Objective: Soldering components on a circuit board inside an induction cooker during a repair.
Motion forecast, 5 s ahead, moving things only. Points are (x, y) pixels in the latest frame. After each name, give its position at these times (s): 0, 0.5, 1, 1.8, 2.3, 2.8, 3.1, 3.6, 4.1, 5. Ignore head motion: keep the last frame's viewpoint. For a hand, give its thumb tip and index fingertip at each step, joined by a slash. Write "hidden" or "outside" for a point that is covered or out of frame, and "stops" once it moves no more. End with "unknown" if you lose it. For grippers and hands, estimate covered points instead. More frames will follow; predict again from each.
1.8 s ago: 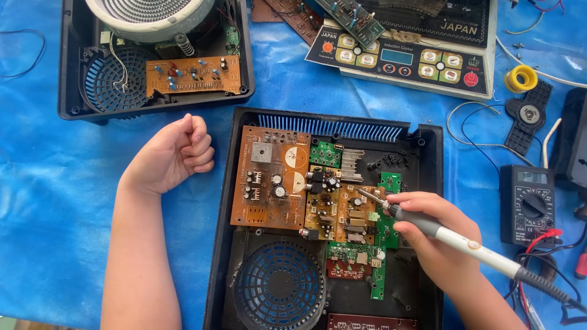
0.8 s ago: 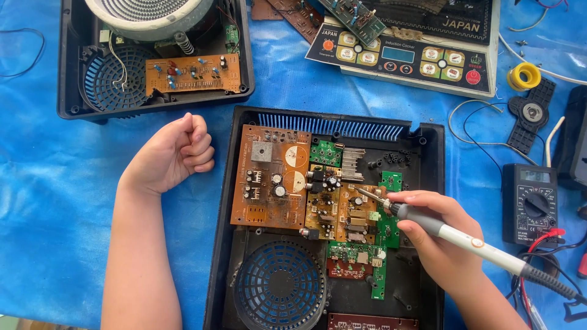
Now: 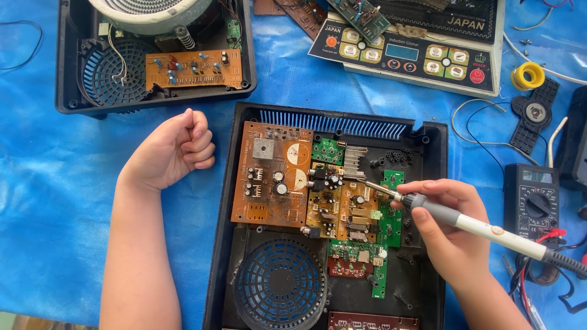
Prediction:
white and grey soldering iron: (468, 224) (462, 222) (458, 220) (457, 222) (458, 221) (455, 230) (454, 230) (454, 227) stops
right hand: (417, 210)/(426, 192) (412, 209)/(422, 194) (409, 208)/(418, 193) stops

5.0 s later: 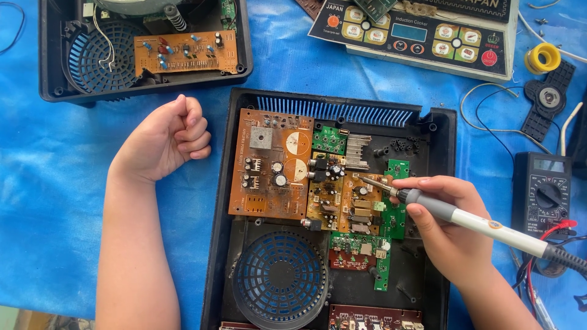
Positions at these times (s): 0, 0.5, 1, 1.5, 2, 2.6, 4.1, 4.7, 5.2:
white and grey soldering iron: (464, 218) (464, 218) (470, 217) (485, 128) (426, 146) (422, 146) (389, 177) (395, 174) (387, 182)
right hand: (412, 204)/(423, 187) (413, 205)/(423, 187) (420, 204)/(428, 187) (437, 126)/(431, 120) (381, 147)/(377, 129) (377, 149)/(375, 133) (349, 178)/(345, 156) (354, 183)/(347, 161) (344, 189)/(339, 167)

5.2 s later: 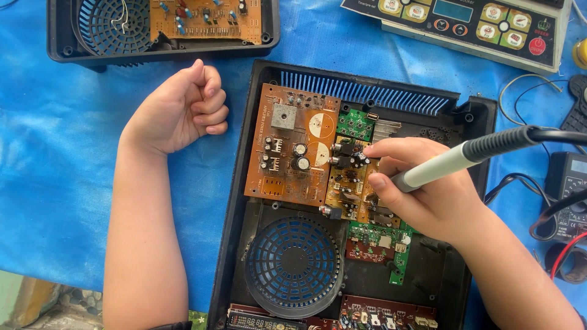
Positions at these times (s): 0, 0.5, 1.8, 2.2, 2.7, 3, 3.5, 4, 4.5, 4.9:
white and grey soldering iron: (424, 173) (421, 179) (427, 187) (421, 187) (420, 187) (422, 187) (441, 194) (489, 204) (551, 238) (545, 255)
right hand: (373, 178)/(369, 154) (372, 180)/(369, 158) (377, 184)/(372, 161) (372, 185)/(366, 164) (372, 186)/(366, 164) (373, 185)/(367, 162) (385, 190)/(380, 166) (420, 197)/(420, 165) (489, 216)/(496, 187) (495, 233)/(493, 210)

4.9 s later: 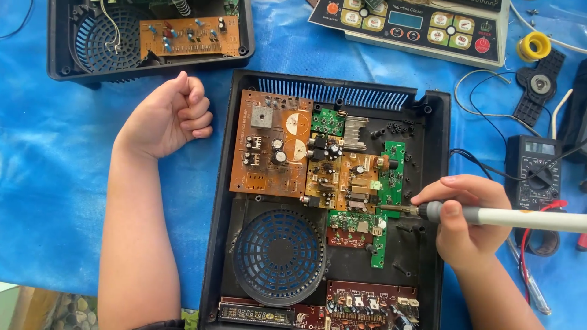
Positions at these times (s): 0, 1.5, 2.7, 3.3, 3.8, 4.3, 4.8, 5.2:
white and grey soldering iron: (491, 216) (473, 207) (459, 244) (444, 264) (440, 265) (441, 260) (459, 247) (454, 247)
right hand: (449, 202)/(447, 183) (430, 196)/(428, 182) (412, 234)/(408, 218) (398, 252)/(393, 233) (393, 252)/(388, 231) (394, 249)/(389, 230) (413, 240)/(406, 222) (406, 237)/(399, 221)

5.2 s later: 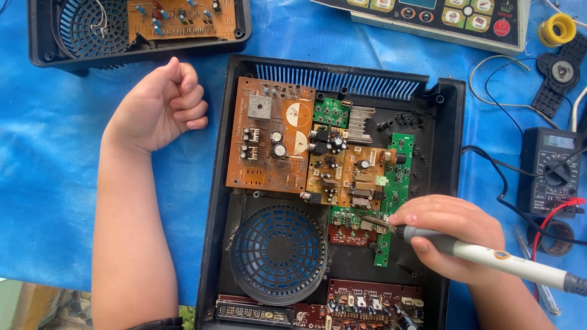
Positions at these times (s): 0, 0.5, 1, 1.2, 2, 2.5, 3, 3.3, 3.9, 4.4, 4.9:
white and grey soldering iron: (466, 251) (494, 244) (482, 241) (480, 238) (492, 257) (471, 242) (476, 237) (475, 238) (458, 264) (438, 290) (457, 265)
right hand: (414, 239)/(407, 222) (445, 230)/(436, 212) (435, 219)/(433, 205) (433, 218)/(431, 204) (441, 231)/(440, 215) (424, 224)/(426, 205) (430, 220)/(430, 202) (429, 221)/(429, 202) (410, 243)/(411, 221) (393, 265)/(400, 241) (412, 252)/(418, 212)

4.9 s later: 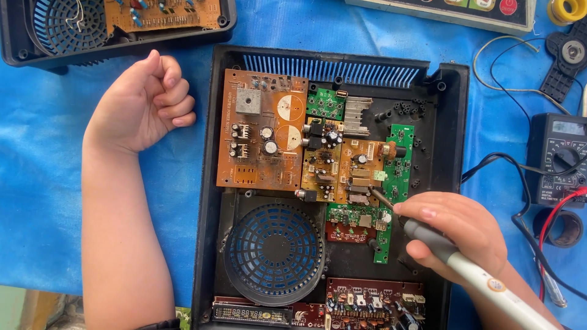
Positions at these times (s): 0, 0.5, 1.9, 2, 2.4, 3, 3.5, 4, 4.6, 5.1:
white and grey soldering iron: (460, 265) (506, 259) (499, 223) (491, 231) (480, 241) (490, 245) (511, 222) (518, 194) (521, 193) (517, 180)
right hand: (413, 252)/(418, 210) (458, 241)/(476, 202) (452, 204)/(462, 177) (445, 211)/(454, 182) (431, 219)/(440, 195) (445, 216)/(451, 195) (470, 190)/(480, 174) (477, 170)/(477, 155) (480, 170)/(480, 154) (474, 163)/(472, 145)

